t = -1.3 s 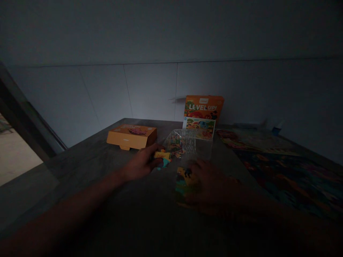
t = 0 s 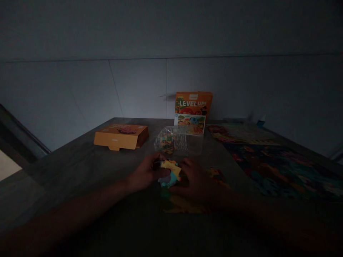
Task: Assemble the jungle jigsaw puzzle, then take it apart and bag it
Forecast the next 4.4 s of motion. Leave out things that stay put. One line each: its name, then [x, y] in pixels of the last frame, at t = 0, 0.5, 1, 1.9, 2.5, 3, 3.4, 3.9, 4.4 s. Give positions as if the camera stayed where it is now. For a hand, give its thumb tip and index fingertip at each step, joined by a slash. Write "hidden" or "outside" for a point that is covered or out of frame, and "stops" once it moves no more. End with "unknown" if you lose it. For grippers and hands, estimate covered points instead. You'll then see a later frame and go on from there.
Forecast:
stack of yellow and multicolored puzzle pieces: [169, 173] [162, 160] [163, 163] [164, 172] [170, 169] [169, 166] [168, 167] [172, 174] [167, 167]
orange and green jigsaw puzzle section: [193, 198] [187, 192] [187, 191] [213, 178] [217, 180] [210, 195] [210, 199] [216, 207] [183, 194]
left hand: [170, 171]/[164, 163] [161, 167]/[165, 155] [163, 171]/[167, 157] [166, 175]/[170, 163] [167, 175]/[171, 159] [161, 172]/[168, 158] [161, 174]/[170, 159] [166, 181]/[176, 164] [161, 175]/[171, 160]
right hand: [171, 190]/[176, 172] [169, 217]/[174, 188] [170, 211]/[177, 187] [174, 190]/[177, 172] [184, 172]/[177, 162] [181, 174]/[181, 173] [184, 169]/[184, 169] [181, 191]/[183, 167] [185, 201]/[185, 176]

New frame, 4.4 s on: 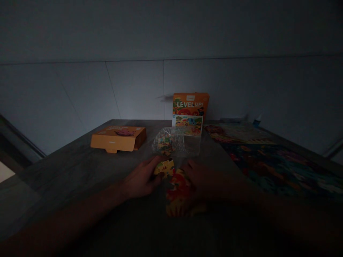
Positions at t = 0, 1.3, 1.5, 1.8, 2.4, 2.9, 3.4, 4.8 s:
stack of yellow and multicolored puzzle pieces: [165, 168] [163, 167] [165, 169] [163, 171] [161, 163] [161, 164] [166, 176] [163, 170]
orange and green jigsaw puzzle section: [181, 196] [174, 203] [174, 203] [174, 203] [171, 208] [170, 205] hidden hidden
left hand: [159, 177]/[169, 161] [164, 172]/[168, 160] [166, 174]/[170, 163] [170, 178]/[171, 167] [161, 167]/[165, 158] [162, 168]/[166, 159] [166, 179]/[169, 169] [163, 172]/[168, 162]
right hand: [183, 203]/[183, 177] [169, 189]/[178, 171] [172, 181]/[175, 172] [174, 180]/[170, 178] [172, 223]/[171, 188] [165, 224]/[175, 194] [169, 190]/[176, 175] [169, 184]/[182, 178]

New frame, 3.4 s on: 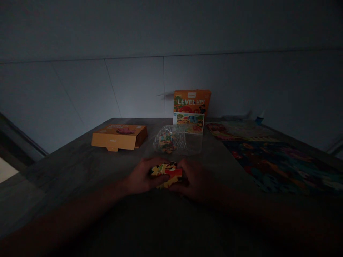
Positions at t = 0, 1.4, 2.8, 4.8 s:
stack of yellow and multicolored puzzle pieces: [167, 174] [164, 168] [173, 171] hidden
clear plastic bag with puzzle pieces: [177, 139] [177, 139] [177, 139] [172, 176]
left hand: [168, 177]/[171, 167] [165, 169]/[169, 159] [168, 181]/[172, 156] [152, 155]/[156, 153]
right hand: [171, 188]/[177, 173] [171, 182]/[184, 176] [173, 178]/[172, 166] unknown

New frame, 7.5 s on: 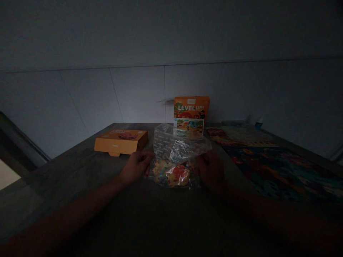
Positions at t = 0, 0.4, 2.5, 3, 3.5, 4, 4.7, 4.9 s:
clear plastic bag with puzzle pieces: [176, 158] [173, 153] [171, 129] stops
dark blue animal jigsaw puzzle: [275, 171] [275, 171] [218, 198] [220, 196] [219, 199] [203, 208] [202, 204] [202, 204]
empty clear plastic bag: [238, 133] [238, 133] [238, 133] [238, 133] hidden hidden [204, 120] [166, 135]
left hand: [154, 154]/[156, 160] [157, 168]/[162, 147] [175, 150]/[171, 142] [168, 146]/[171, 144] [233, 216]/[232, 184] [177, 185]/[188, 177] [173, 162]/[164, 139] [168, 156]/[169, 150]
right hand: [197, 155]/[198, 163] [186, 168]/[182, 154] [236, 146]/[241, 141] [248, 142]/[252, 144] unknown

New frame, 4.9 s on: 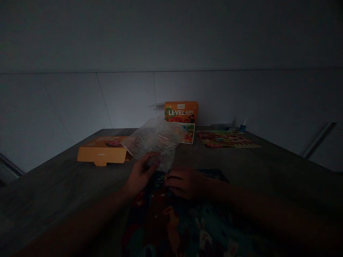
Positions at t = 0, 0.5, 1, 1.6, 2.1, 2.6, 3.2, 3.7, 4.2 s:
dark blue animal jigsaw puzzle: [188, 214] [188, 214] [188, 214] [188, 214] [192, 215] [193, 216] stops
empty clear plastic bag: [154, 142] [155, 150] [142, 162] stops
left hand: [158, 164]/[159, 157] [139, 157]/[137, 147] [152, 176]/[152, 172] [150, 195]/[147, 181] [154, 173]/[156, 174] [153, 177]/[155, 179] [153, 169]/[154, 170] [157, 177]/[159, 175] [152, 182]/[163, 173]
right hand: [169, 191]/[166, 192] [176, 175]/[174, 168] [178, 183]/[174, 177] [163, 194]/[163, 179] [170, 176]/[171, 176] [170, 178]/[172, 181] [170, 180]/[173, 183] [165, 197]/[169, 186] [165, 201]/[169, 187]

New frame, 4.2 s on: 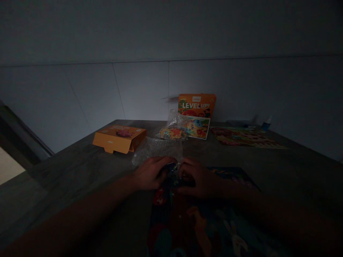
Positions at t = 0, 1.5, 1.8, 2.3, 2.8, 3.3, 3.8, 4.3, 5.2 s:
stack of dark blue puzzle pieces: [171, 170] [179, 179] [178, 179] [182, 179] [183, 171] [179, 174] [181, 172] [186, 173] [160, 178]
left hand: [165, 172]/[176, 165] [180, 185]/[184, 179] [180, 184]/[184, 179] [187, 207]/[184, 176] [174, 173]/[175, 170] [167, 202]/[162, 180] [171, 183]/[170, 177] [164, 207]/[176, 192] [167, 195]/[169, 190]
right hand: [178, 193]/[183, 180] [191, 182]/[183, 176] [191, 181]/[185, 175] [178, 192]/[172, 163] [181, 179]/[174, 162] [180, 181]/[173, 170] [183, 178]/[176, 169] [188, 177]/[181, 170] [177, 221]/[163, 222]

